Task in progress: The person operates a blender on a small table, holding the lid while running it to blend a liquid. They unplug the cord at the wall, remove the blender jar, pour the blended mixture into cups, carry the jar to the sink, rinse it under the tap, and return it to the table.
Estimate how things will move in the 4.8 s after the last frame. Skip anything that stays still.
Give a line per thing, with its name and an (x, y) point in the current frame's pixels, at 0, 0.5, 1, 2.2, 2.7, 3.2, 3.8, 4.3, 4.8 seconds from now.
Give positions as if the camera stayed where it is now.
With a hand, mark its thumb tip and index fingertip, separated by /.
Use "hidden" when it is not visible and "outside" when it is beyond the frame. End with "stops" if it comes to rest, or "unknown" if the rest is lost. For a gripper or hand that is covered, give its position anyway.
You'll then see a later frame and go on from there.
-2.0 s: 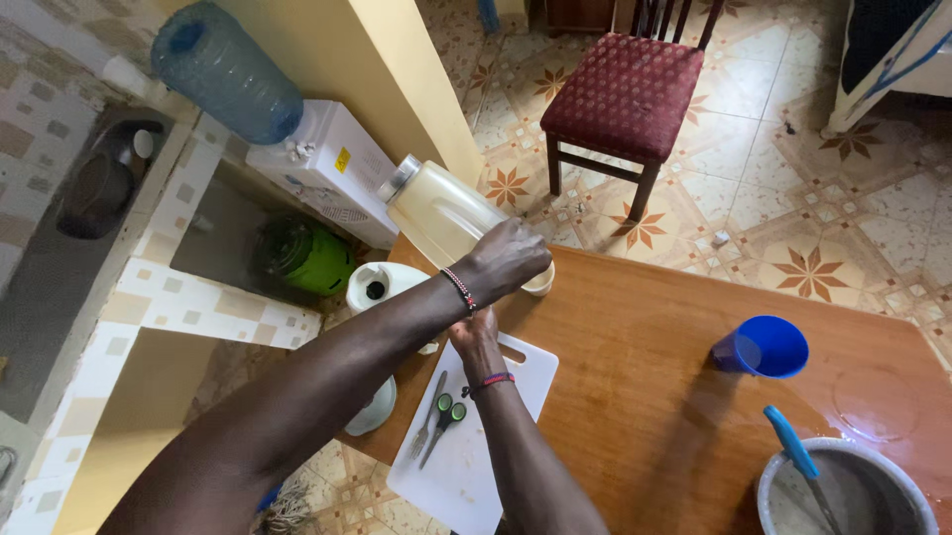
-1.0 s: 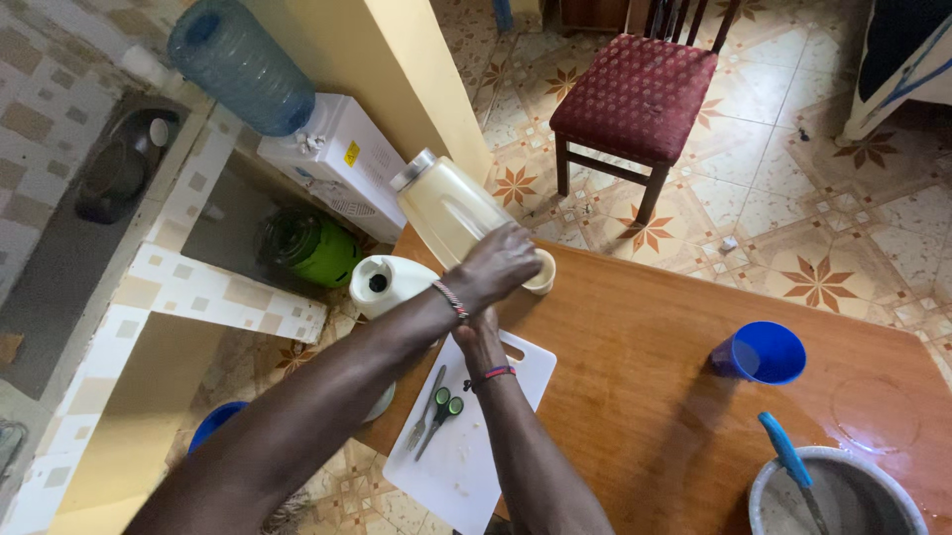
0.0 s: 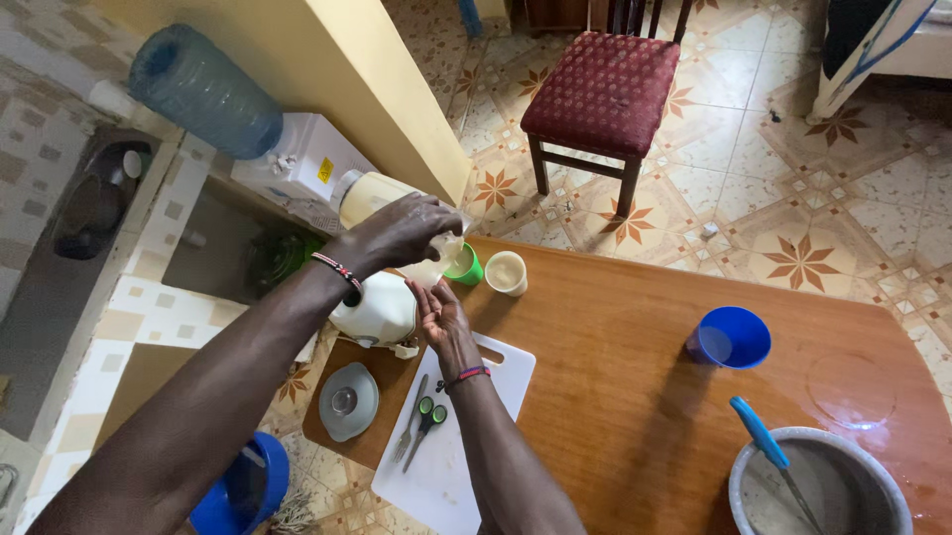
clear plastic blender jar: (399, 218) (409, 228) (413, 221) (379, 237) (387, 236) (322, 226) (226, 347) (465, 399) (618, 365)
left hand: (436, 255)/(454, 236) (415, 236)/(419, 211) (424, 229)/(425, 206) (340, 218)/(333, 210) (321, 222)/(335, 221) (247, 268)/(251, 257) (135, 405)/(172, 370) (374, 427)/(387, 409) (558, 387)/(562, 381)
right hand: (436, 284)/(431, 274) (436, 286)/(425, 281) (437, 286)/(419, 280) (401, 282)/(406, 269) (407, 276)/(417, 262) (381, 278)/(388, 239) (375, 355)/(380, 320) (532, 417)/(525, 390) (588, 411)/(586, 418)

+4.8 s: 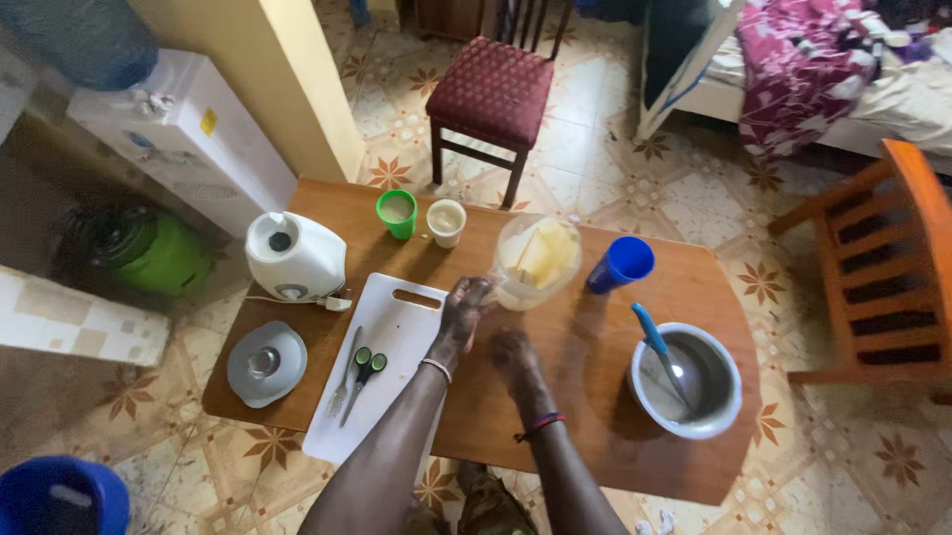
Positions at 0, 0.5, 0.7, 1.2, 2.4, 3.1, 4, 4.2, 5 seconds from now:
clear plastic blender jar: (533, 263) (515, 261) (497, 240) stops
cream plastic cup: (446, 221) (446, 221) (446, 221) (446, 221) (425, 215) (412, 199) (431, 203) (439, 206) (438, 210)
left hand: (484, 281)/(487, 280) (458, 299)/(461, 296) (362, 246)/(360, 244) (395, 226)/(359, 188) (397, 219)/(372, 181) (401, 222)/(372, 192) (402, 218)/(375, 188) (402, 219)/(374, 189) (383, 206)/(354, 184)
right hand: (508, 318)/(507, 324) (425, 312)/(424, 305) (405, 279)/(412, 276) (416, 231)/(450, 201) (410, 232)/(439, 204) (406, 219)/(425, 185) (418, 222)/(449, 196) (426, 222)/(456, 199) (423, 235)/(450, 230)

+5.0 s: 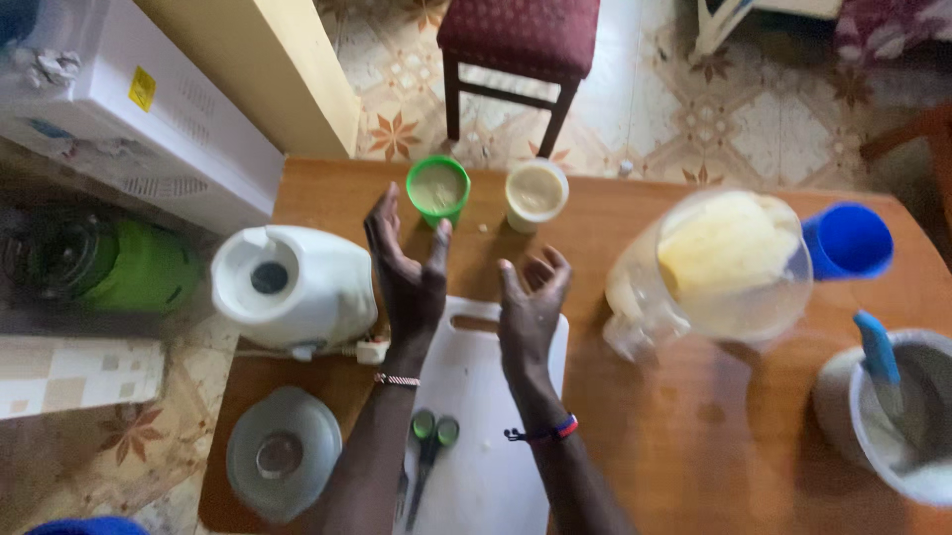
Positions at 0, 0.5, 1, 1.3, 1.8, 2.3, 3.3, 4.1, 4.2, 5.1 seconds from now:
clear plastic blender jar: (705, 270) (705, 270) (694, 333) (667, 371) (228, 422) outside outside outside outside outside
left hand: (444, 224)/(391, 187) (614, 291)/(585, 284) (638, 369)/(604, 369) (594, 406)/(556, 393) (77, 524)/(74, 490) outside outside outside outside outside
right hand: (505, 263)/(544, 250) (777, 321)/(790, 302) (772, 371)/(747, 327) (717, 435)/(712, 360) outside/(424, 396) outside outside outside outside outside

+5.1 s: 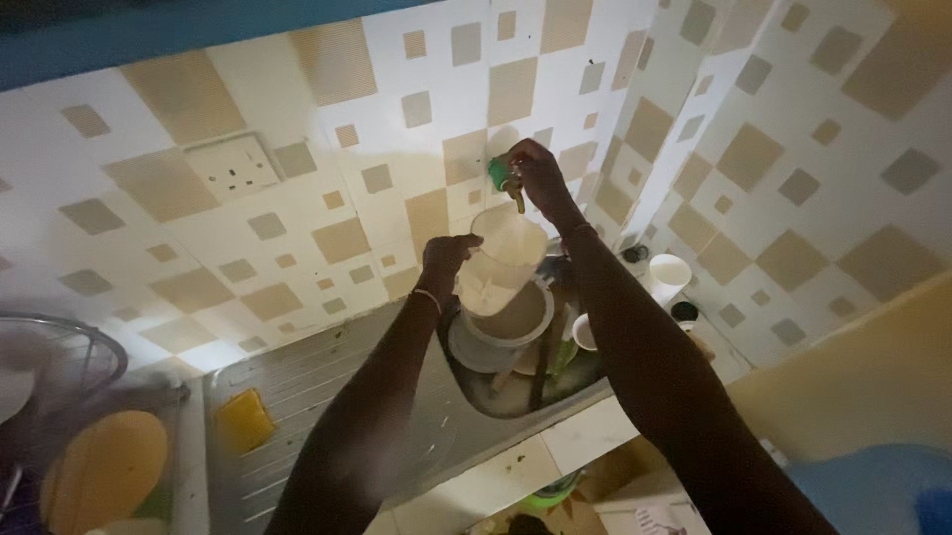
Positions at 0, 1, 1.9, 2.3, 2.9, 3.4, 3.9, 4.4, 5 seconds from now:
clear plastic blender jar: (498, 263) (506, 268) (520, 281) (523, 288) (517, 254) (524, 241) (518, 262) (509, 285) (530, 284)
left hand: (480, 235)/(470, 252) (486, 239)/(474, 267) (488, 241)/(481, 264) (492, 241)/(480, 267) (483, 260)/(482, 261) (491, 263)/(491, 263) (496, 251)/(481, 278) (474, 260)/(470, 268) (494, 290)/(493, 299)
right hand: (514, 162)/(507, 160) (515, 174)/(520, 148) (580, 243)/(579, 236) (561, 244)/(562, 247) (542, 247)/(555, 235) (558, 259)/(568, 229) (547, 282)/(554, 257) (541, 258)/(539, 260) (557, 249)/(560, 242)

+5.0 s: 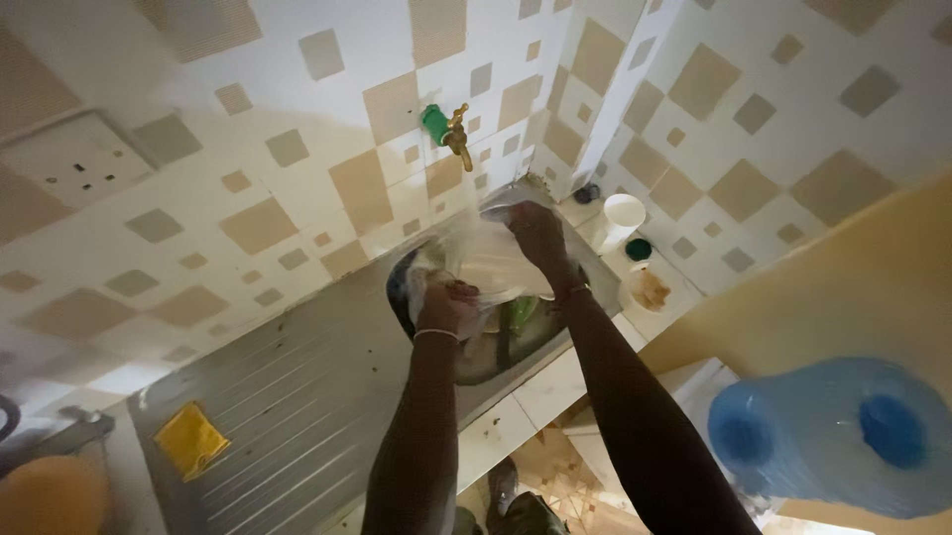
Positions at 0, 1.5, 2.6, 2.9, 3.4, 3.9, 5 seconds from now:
clear plastic blender jar: (488, 260) (458, 241) (465, 257) (453, 246) (430, 266) (451, 289) (446, 318)
brass tap handle: (458, 114) (458, 114) (442, 115) (435, 113) (432, 126) (446, 125) (446, 125)
left hand: (450, 272)/(451, 282) (434, 237)/(426, 252) (445, 223)/(436, 231) (444, 220)/(432, 246) (431, 249)/(409, 272) (461, 239)/(454, 222) (484, 263)/(472, 259)
right hand: (511, 220)/(513, 211) (484, 237)/(489, 219) (437, 111)/(446, 111) (430, 105)/(435, 113) (452, 130)/(454, 128) (460, 299)/(452, 305) (505, 313)/(466, 323)

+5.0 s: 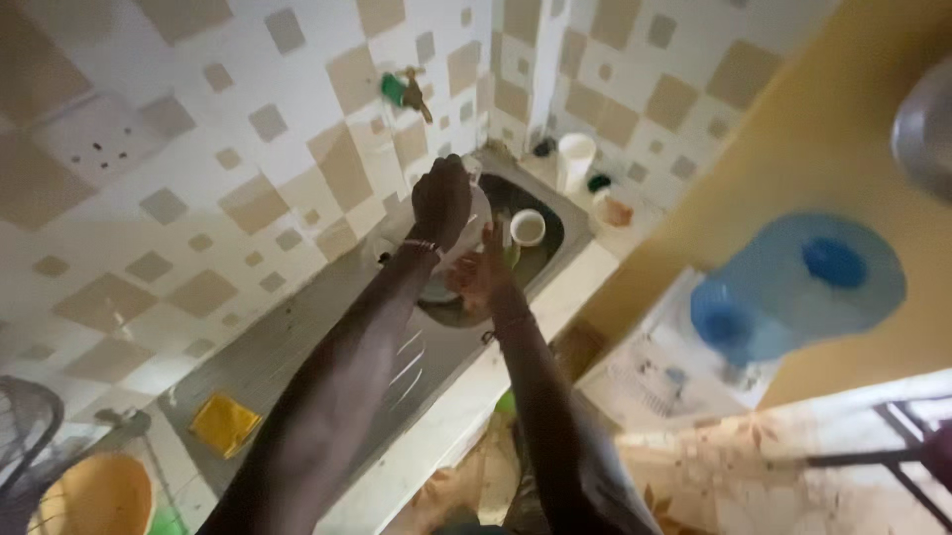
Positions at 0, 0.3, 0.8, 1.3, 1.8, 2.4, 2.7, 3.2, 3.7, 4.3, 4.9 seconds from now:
clear plastic blender jar: (446, 238) (443, 278) (598, 361) outside outside outside outside outside outside outside outside
left hand: (469, 175)/(458, 174) (473, 218)/(467, 218) (566, 300)/(560, 291) outside/(805, 521) outside outside outside outside outside outside outside
right hand: (495, 230)/(465, 252) (519, 282)/(487, 292) (643, 401)/(649, 370) outside outside outside outside outside outside outside outside

